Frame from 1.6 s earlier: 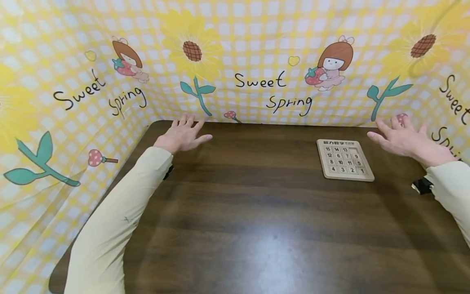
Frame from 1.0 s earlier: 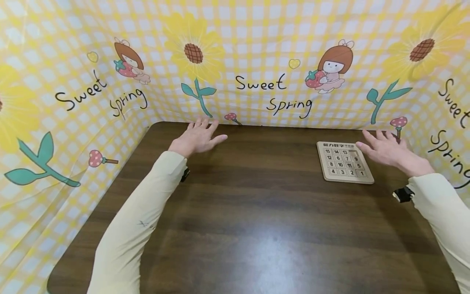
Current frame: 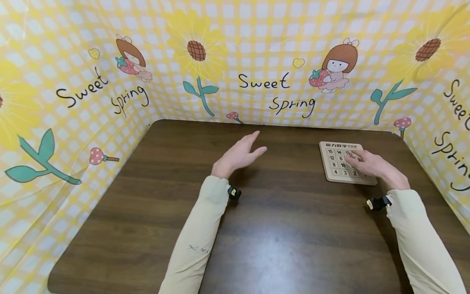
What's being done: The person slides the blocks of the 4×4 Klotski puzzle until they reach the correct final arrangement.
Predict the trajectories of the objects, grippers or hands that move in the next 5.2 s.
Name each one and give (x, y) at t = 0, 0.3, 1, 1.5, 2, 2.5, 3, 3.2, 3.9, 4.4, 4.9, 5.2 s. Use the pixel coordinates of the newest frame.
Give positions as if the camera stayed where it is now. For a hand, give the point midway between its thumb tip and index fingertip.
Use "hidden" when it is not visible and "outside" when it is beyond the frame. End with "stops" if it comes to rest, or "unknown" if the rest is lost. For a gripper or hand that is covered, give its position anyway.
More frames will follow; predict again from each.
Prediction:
wooden sliding number puzzle: (347, 163) (347, 161) (331, 164) (315, 168) (304, 173) (295, 180) (279, 189) (275, 193) (276, 197) stops
left hand: (255, 139) (268, 144) (286, 162) (287, 169) (280, 176) (271, 183) (253, 193) (248, 195) (248, 199) stops
right hand: (338, 153) (335, 155) (320, 160) (305, 164) (296, 170) (288, 181) (276, 193) (274, 198) (276, 205) (277, 208) (279, 214) (283, 207)

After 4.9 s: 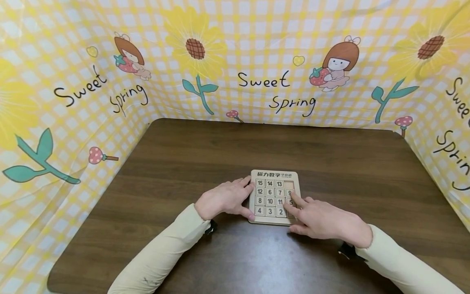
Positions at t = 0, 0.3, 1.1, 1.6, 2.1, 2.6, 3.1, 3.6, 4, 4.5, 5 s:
right hand: (278, 214) (282, 207) (282, 200) (280, 201) (283, 216) (283, 210) (282, 207) (284, 210) (285, 229) (284, 225) (284, 216)

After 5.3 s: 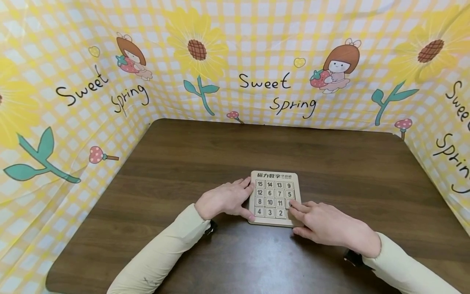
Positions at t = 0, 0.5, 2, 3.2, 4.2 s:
right hand: (282, 218) (275, 228) (269, 227) (273, 226) (255, 224)

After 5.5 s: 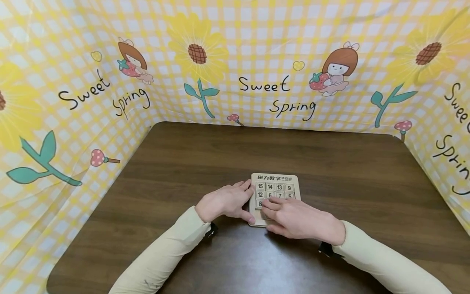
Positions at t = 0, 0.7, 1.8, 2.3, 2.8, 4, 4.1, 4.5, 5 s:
right hand: (256, 218) (255, 214) (256, 211) (255, 203) (255, 208) (255, 197) stops

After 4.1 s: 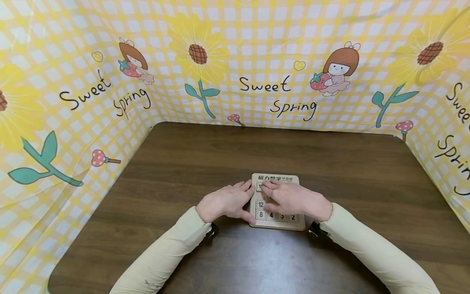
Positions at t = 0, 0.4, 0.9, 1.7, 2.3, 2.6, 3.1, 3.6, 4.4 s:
right hand: (255, 196) (254, 197) (255, 199) (257, 204) (260, 197) (256, 197) (255, 198) (256, 198) (271, 199)

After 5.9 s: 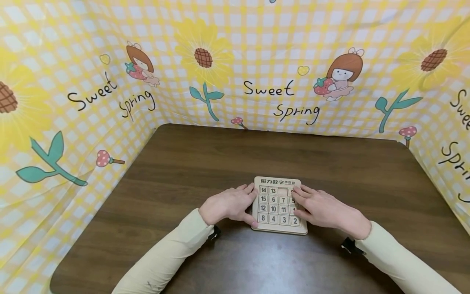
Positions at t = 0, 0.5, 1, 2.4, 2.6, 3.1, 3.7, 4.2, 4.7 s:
right hand: (285, 201) (285, 201) (276, 201) (286, 204) (285, 202) (286, 207) (287, 219) (286, 207) (288, 220)

